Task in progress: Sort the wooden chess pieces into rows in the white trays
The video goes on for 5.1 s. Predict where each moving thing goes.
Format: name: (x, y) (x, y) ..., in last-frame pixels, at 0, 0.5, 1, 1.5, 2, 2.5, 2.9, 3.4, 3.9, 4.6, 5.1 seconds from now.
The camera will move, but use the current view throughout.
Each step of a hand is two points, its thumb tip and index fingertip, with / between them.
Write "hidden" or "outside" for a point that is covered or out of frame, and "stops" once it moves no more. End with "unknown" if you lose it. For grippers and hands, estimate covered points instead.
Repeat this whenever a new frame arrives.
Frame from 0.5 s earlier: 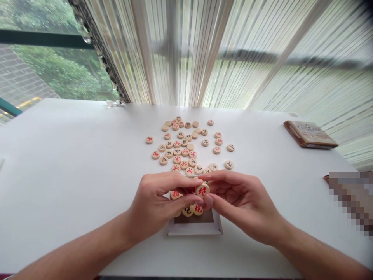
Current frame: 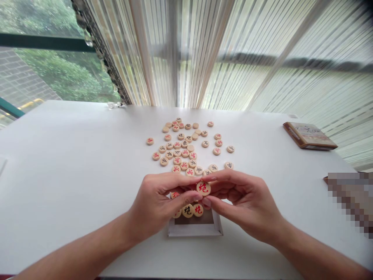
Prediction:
wooden chess piece with red 炮 character: (203, 188) (203, 188) (205, 196) (205, 200) (207, 198) (206, 200) (203, 193) (205, 199) (204, 203) (201, 210) (200, 210)
left hand: (200, 197)/(206, 179) (199, 196)/(204, 182) (201, 205)/(211, 189) (204, 207)/(215, 194) (203, 205)/(208, 194) (204, 207)/(211, 195) (197, 194)/(203, 191) (198, 203)/(205, 205) (183, 183)/(197, 186) (185, 185)/(199, 189) (186, 185)/(199, 188)
right hand: (201, 207)/(200, 182) (200, 207)/(203, 194) (197, 221)/(202, 203) (201, 204)/(208, 209) (197, 222)/(210, 208) (198, 207)/(210, 218) (207, 202)/(195, 196) (204, 206)/(203, 200) (207, 206)/(203, 204) (204, 215)/(198, 214) (203, 212)/(204, 214)

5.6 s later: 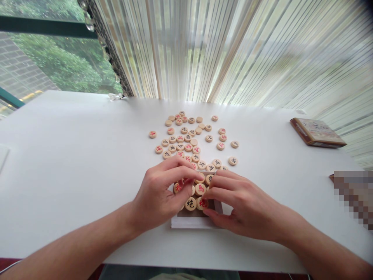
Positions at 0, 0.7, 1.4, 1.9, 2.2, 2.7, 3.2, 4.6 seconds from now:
left hand: (189, 177)/(204, 182) (190, 177)/(203, 180) (166, 142)/(168, 150) (164, 140)/(170, 150) (163, 140)/(170, 150) (165, 141)/(171, 151) (167, 141)/(172, 153) (172, 148)/(174, 158)
right hand: (205, 204)/(207, 208) (209, 202)/(210, 207) (237, 136)/(234, 139) (235, 137)/(233, 141) (234, 138)/(233, 141) (235, 138)/(234, 142) (236, 138)/(235, 144) (242, 134)/(237, 145)

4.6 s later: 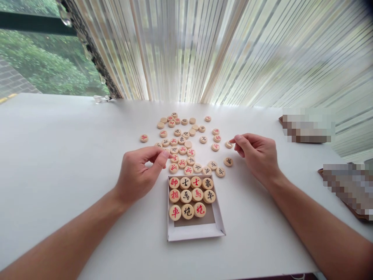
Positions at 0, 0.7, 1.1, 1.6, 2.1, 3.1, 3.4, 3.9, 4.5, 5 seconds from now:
wooden chess piece with black 卒 character: (220, 172) (220, 172) (220, 172) (220, 172) (221, 170) (204, 191) (204, 190) (207, 192) (204, 186) (208, 194)
left hand: (165, 153)/(168, 163) (168, 155)/(170, 166) (170, 157)/(171, 166) (171, 157)/(172, 168) (172, 160)/(172, 171) (201, 197)/(212, 196) (200, 196)/(211, 191) (201, 196)/(212, 194) (200, 196)/(212, 178) (202, 202)/(215, 186)
right hand: (235, 135)/(231, 145) (232, 139)/(230, 148) (222, 152)/(220, 152) (223, 174)/(223, 165) (222, 173)/(225, 172) (205, 198)/(201, 193) (202, 200)/(200, 189) (202, 208)/(204, 191) (209, 196)/(198, 175) (205, 223)/(201, 192)

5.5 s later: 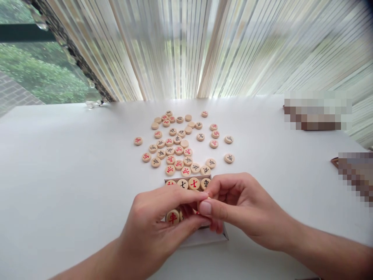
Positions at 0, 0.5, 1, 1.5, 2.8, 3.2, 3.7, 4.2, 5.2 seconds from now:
wooden chess piece with black 卒 character: (206, 205) (204, 205) (203, 204) (199, 193) (199, 194) (200, 197) (202, 205) (205, 212) (205, 212)
left hand: (210, 215)/(215, 206) (206, 216)/(211, 199) (204, 214)/(209, 195) (196, 200)/(203, 179) (194, 202)/(199, 184) (199, 206)/(209, 190) (203, 217)/(209, 196) (211, 222)/(216, 206) (211, 222)/(215, 208)
right hand: (196, 222)/(206, 213) (201, 227)/(205, 212) (204, 240)/(202, 206) (200, 212)/(199, 189) (201, 216)/(194, 183) (200, 209)/(197, 209) (195, 238)/(202, 220) (200, 211)/(211, 223) (197, 225)/(212, 222)

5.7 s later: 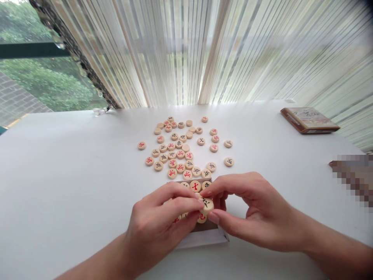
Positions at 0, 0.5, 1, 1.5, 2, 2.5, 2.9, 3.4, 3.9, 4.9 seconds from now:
wooden chess piece with black 卒 character: (206, 205) (214, 218) (215, 222) (213, 222) (212, 218) stops
left hand: (195, 208)/(206, 212) (202, 217)/(212, 223) (185, 198)/(201, 197) (189, 202)/(203, 201) (190, 203)/(203, 202) (189, 203)/(203, 202) (183, 195)/(197, 196) (178, 189)/(192, 190) (181, 192)/(195, 194) (184, 191)/(196, 193)
right hand: (207, 217)/(202, 210) (219, 225)/(221, 221) (223, 227)/(219, 227) (218, 227)/(217, 233) (216, 220)/(219, 235) (216, 220)/(216, 234) (228, 156)/(228, 162) (217, 169)/(207, 161) stops

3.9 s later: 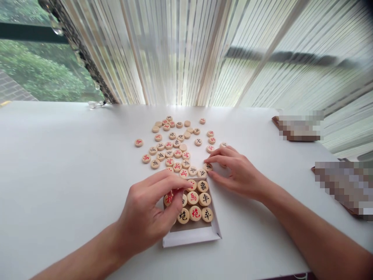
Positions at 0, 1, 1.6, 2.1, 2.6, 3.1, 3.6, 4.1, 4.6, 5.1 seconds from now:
wooden chess piece with black 卒 character: (208, 166) (210, 171) (200, 199) (199, 197) (200, 198) (199, 192) (199, 193) (206, 201) (203, 203) (203, 203)
left hand: (179, 189)/(192, 192) (181, 188)/(193, 190) (196, 202)/(201, 196) (196, 201)/(208, 199) (198, 202)/(207, 196) (199, 200)/(206, 181) (197, 205)/(207, 184) (200, 209)/(211, 200) (201, 210)/(207, 199) (199, 209)/(202, 197)
right hand: (210, 169)/(204, 165) (211, 169)/(204, 162) (203, 212)/(203, 199) (203, 209)/(200, 199) (201, 207)/(199, 199) (202, 200)/(198, 184) (200, 217)/(194, 187) (196, 227)/(203, 203) (201, 211)/(203, 203) (201, 238)/(200, 201)

